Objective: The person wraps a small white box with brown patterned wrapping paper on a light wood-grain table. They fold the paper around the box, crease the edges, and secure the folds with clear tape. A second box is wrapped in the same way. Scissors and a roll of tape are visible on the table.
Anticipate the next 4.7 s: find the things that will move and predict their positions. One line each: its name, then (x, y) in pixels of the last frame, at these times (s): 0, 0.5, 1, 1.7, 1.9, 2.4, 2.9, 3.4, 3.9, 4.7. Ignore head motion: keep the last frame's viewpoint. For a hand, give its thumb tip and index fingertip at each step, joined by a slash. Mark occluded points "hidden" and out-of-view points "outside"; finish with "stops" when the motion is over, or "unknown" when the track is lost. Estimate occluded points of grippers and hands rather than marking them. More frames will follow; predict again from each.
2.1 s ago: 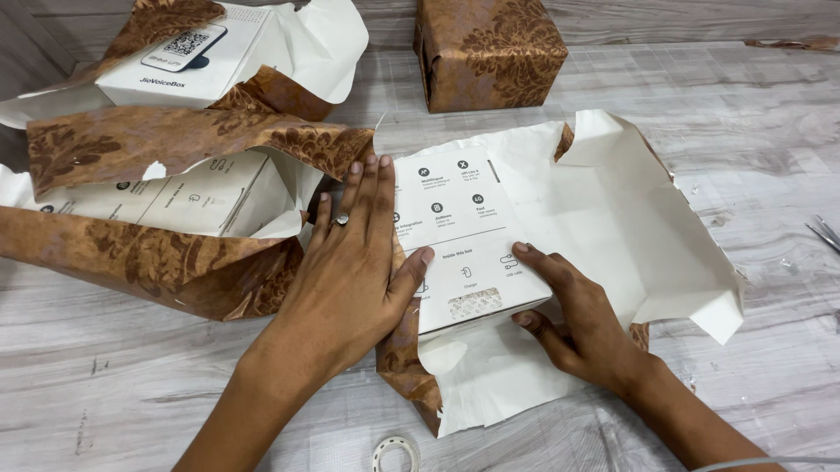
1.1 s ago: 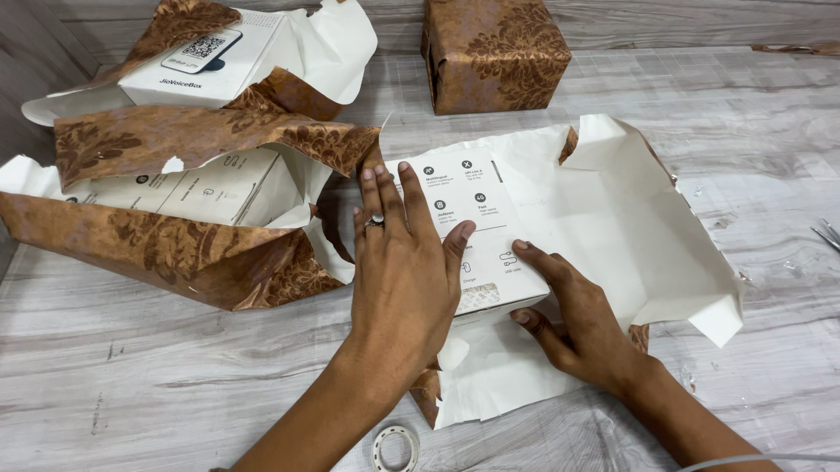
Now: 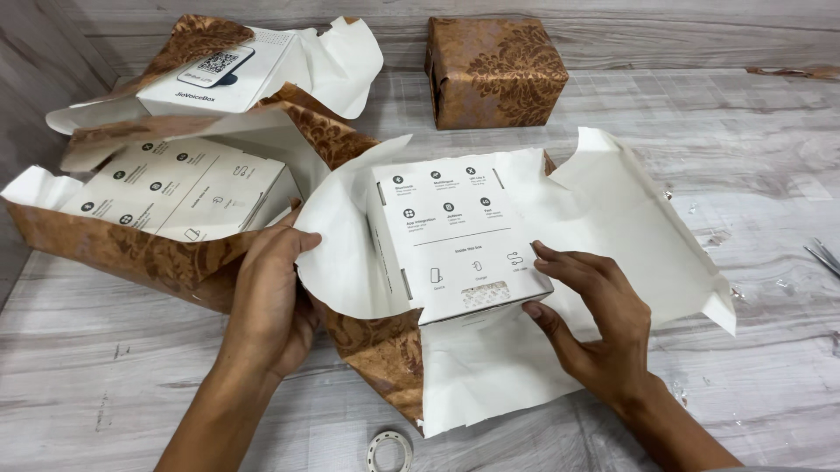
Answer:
small white printed box: (459, 241) (476, 251) (491, 239) (511, 231) (513, 231) (512, 225) (512, 224) (513, 228) (508, 230) (514, 237)
brown patterned wrapping paper sheet: (505, 278) (507, 284) (496, 280) (515, 264) (517, 263) (516, 259) (513, 257) (511, 260) (515, 268) (509, 268)
left hand: (304, 245)/(310, 229) (340, 262)/(350, 226) (312, 260)/(324, 217) (505, 294)/(501, 231) (515, 293)/(509, 228) (523, 281)/(526, 233) (525, 302)/(539, 246) (525, 317)/(543, 254) (524, 262)/(526, 248) (588, 286)/(571, 236)
right hand: (527, 305)/(549, 260) (441, 347)/(496, 260) (460, 331)/(510, 258) (595, 249)/(607, 212) (589, 250)/(600, 221) (588, 246)/(595, 224) (590, 247)/(580, 230) (596, 239)/(578, 219) (581, 366)/(580, 299) (566, 379)/(551, 339)

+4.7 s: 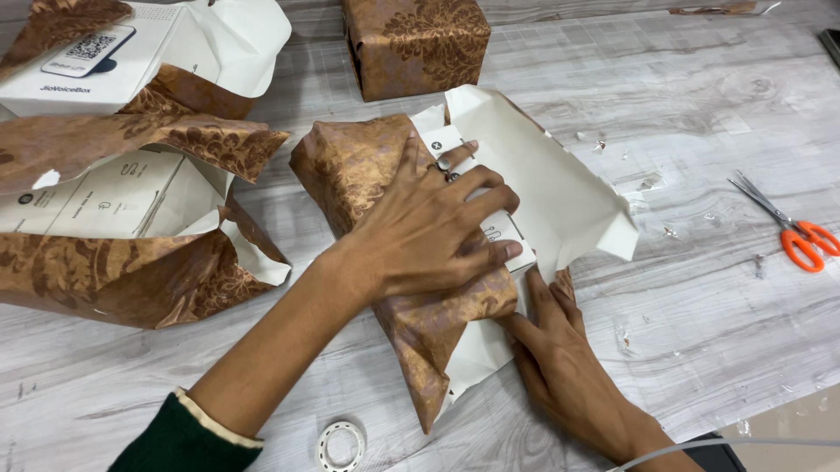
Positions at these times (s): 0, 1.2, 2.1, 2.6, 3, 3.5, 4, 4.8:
small white printed box: (444, 210) (441, 217) (443, 224) (437, 220) stops
brown patterned wrapping paper sheet: (446, 243) (448, 243) (449, 251) (441, 245) (434, 237) stops
piece of clear tape: hidden hidden hidden hidden (644, 268) (628, 285) (628, 290) (618, 325)
left hand: (520, 252)/(503, 202) (529, 254)/(499, 192) (536, 246)/(513, 219) (532, 240)/(498, 208) (530, 235)/(487, 202) (527, 231)/(479, 209) stops
right hand: (515, 346)/(497, 308) (530, 315)/(516, 296) (529, 341)/(545, 354) (616, 282)/(604, 294) (648, 271)/(649, 265) (627, 283)/(629, 280) (627, 286)/(638, 287) (621, 320)/(630, 317)

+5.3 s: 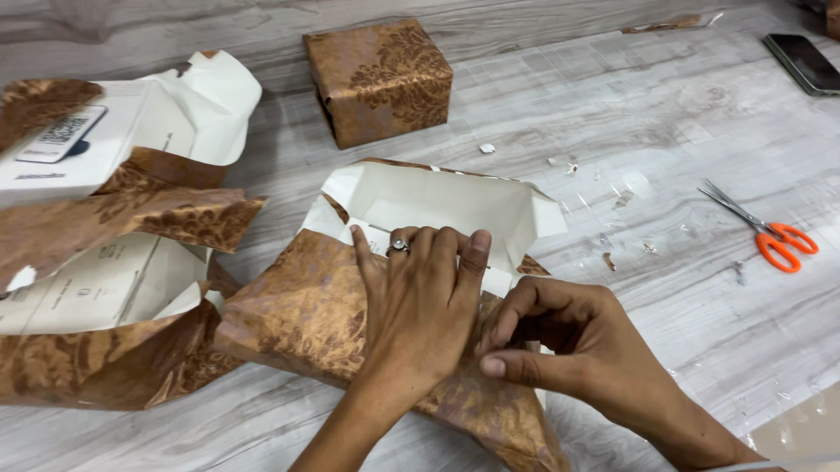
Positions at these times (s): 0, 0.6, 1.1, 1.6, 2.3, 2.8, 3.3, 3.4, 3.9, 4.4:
small white printed box: (407, 275) (385, 286) (390, 282) (398, 285) (402, 293) (398, 287) (405, 291) (405, 294) (405, 292) (398, 300)
brown patterned wrapping paper sheet: (407, 295) (385, 311) (391, 304) (399, 309) (399, 309) (396, 307) (397, 309) (396, 312) (402, 307) (405, 322)
piece of clear tape: (479, 361) (408, 288) (413, 283) (417, 286) stops
left hand: (480, 244)/(461, 269) (304, 217)/(368, 188) (391, 255)/(381, 211) (396, 255)/(387, 214) (396, 251)/(387, 212) (393, 246)/(381, 209) (391, 246)/(384, 214) (396, 237)/(388, 205) (415, 308)/(389, 239) (420, 310)/(392, 243)
right hand: (495, 366)/(501, 344) (415, 290)/(425, 273) (413, 260)/(430, 192) (423, 237)/(436, 204) (447, 341)/(418, 329) (447, 322)/(435, 289) (437, 397)/(418, 336) (421, 436)/(413, 341) (426, 431)/(414, 368) (447, 320)/(437, 278)

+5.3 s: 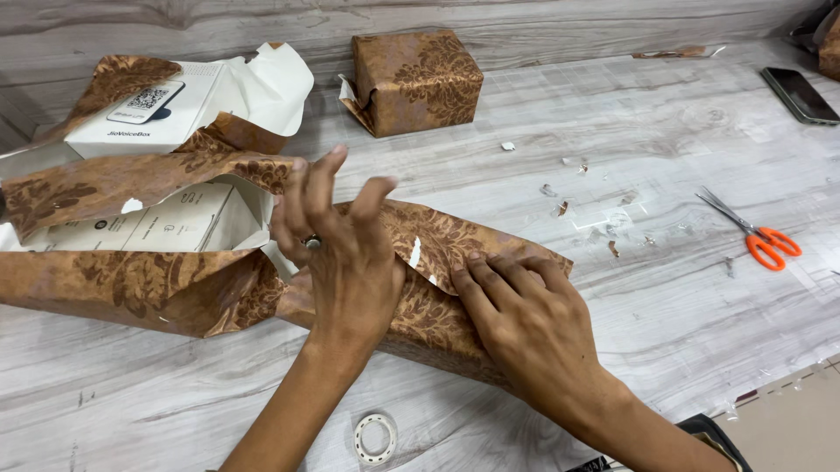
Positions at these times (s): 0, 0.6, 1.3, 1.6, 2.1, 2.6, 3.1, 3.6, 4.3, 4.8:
brown patterned wrapping paper sheet: (433, 282) (432, 287) (450, 291) (434, 289) (453, 299) (450, 302) (444, 292) (466, 294) (468, 277) (471, 272)
left hand: (353, 237)/(379, 187) (399, 266)/(410, 261) (424, 284)/(431, 269) (465, 339)/(435, 277) (471, 340)/(440, 280) (466, 337)/(470, 295) (462, 326)/(464, 289) (451, 326)/(439, 283) (478, 259)/(437, 224) (477, 254)/(448, 219)
right hand: (472, 296)/(463, 265) (459, 325)/(463, 282) (561, 340)/(558, 277) (586, 321)/(591, 267) (592, 330)/(597, 315) (597, 359)/(572, 335) (578, 319)/(550, 306) (593, 298)/(566, 298) (562, 311)/(543, 276) (566, 299)/(543, 277)

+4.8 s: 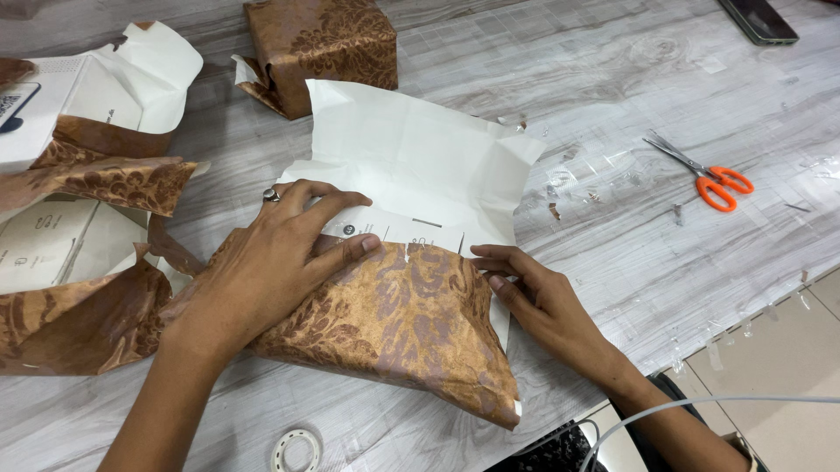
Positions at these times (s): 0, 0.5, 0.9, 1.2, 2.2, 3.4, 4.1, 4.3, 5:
small white printed box: (378, 252) (377, 254) (371, 257) (360, 259) hidden hidden hidden hidden hidden
brown patterned wrapping paper sheet: (387, 262) (383, 260) (382, 266) (371, 289) (350, 311) (377, 312) (387, 318) (388, 319) (394, 320)
left hand: (379, 245)/(359, 206) (380, 254)/(335, 194) (372, 291)/(343, 264) (389, 324)/(345, 259) (398, 394)/(357, 278) (376, 402)/(352, 290) (381, 410)/(367, 300) (390, 414)/(353, 298) (393, 412)/(356, 326)
right hand: (494, 278)/(472, 255) (508, 260)/(495, 237) (463, 148)/(490, 91) (456, 181)/(466, 173) (391, 349)/(400, 313) (566, 314)/(524, 327) (525, 353)/(512, 331) (535, 348)/(517, 327) (542, 337)/(546, 332)

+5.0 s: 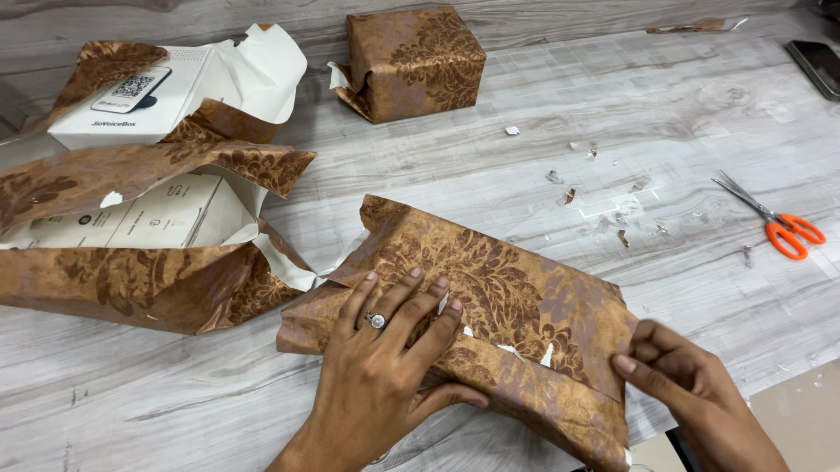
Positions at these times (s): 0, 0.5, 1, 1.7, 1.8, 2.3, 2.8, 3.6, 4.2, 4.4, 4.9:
brown patterned wrapping paper sheet: (472, 321) (477, 308) (462, 302) (444, 304) (444, 304) (448, 307) (446, 309) (448, 306) (455, 304) (455, 303) (462, 310)
left hand: (481, 406)/(449, 320) (476, 396)/(458, 313) (312, 275)/(310, 250) (260, 266)/(275, 220) (257, 265)/(279, 230) (250, 265)/(237, 234) (327, 271)/(287, 202) (284, 244)/(269, 195) (469, 391)/(456, 275) (464, 380)/(448, 294) (431, 389)/(393, 264)
right hand: (615, 356)/(614, 352) (487, 395)/(488, 306) (493, 388)/(480, 308) (499, 384)/(485, 310) (500, 383)/(486, 310) (499, 383)/(483, 311) (505, 389)/(483, 318) (502, 385)/(484, 312) (505, 377)/(485, 312) (503, 380)/(485, 311) (512, 379)/(478, 293)

